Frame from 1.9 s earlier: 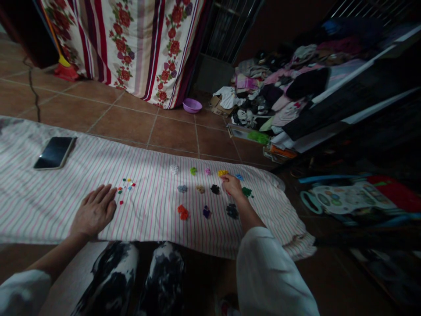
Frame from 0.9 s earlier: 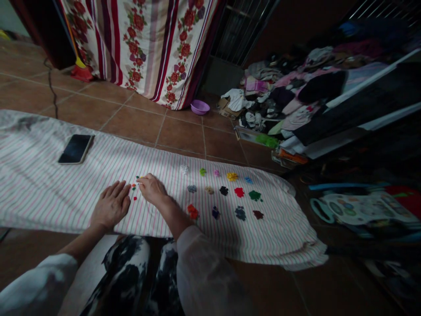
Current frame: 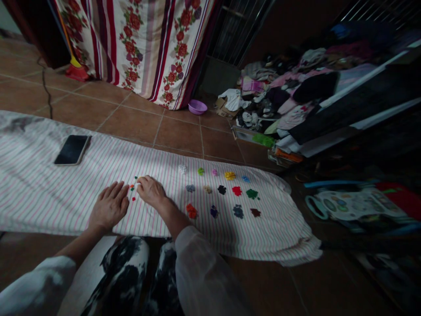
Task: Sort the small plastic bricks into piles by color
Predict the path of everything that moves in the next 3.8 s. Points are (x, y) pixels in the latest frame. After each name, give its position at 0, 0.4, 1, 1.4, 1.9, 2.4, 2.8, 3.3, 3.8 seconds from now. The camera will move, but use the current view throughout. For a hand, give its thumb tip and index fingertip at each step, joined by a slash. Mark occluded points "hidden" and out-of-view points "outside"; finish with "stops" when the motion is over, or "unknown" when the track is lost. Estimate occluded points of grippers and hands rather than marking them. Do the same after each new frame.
small white plastic brick: (137, 183) (163, 175) (191, 167) (185, 164) (184, 165) hidden hidden hidden hidden
right hand: (139, 185)/(136, 183) (165, 176)/(161, 175) (192, 167)/(188, 165) (187, 164)/(183, 163) (188, 167)/(180, 164) (182, 166)/(176, 162) (157, 178)/(151, 176) (142, 182)/(140, 181) (144, 184)/(139, 183)

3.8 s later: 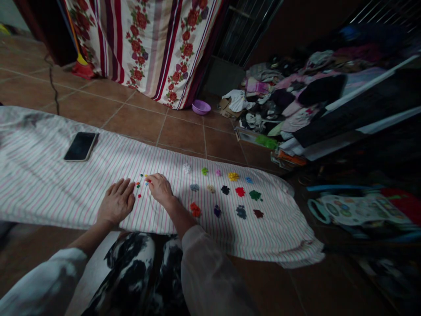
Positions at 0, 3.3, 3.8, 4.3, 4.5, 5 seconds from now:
right hand: (149, 182)/(144, 180) (256, 188)/(252, 183) (253, 186)/(249, 180) (247, 182)/(245, 178) (248, 181)/(244, 178) (250, 179)/(247, 177)

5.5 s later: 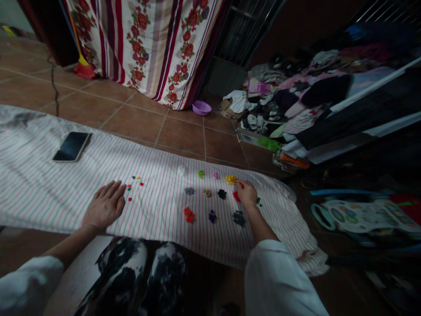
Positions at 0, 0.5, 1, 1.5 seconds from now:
right hand: (239, 185)/(234, 183) (196, 187)/(191, 186) (153, 196)/(147, 196) (141, 185)/(142, 184)

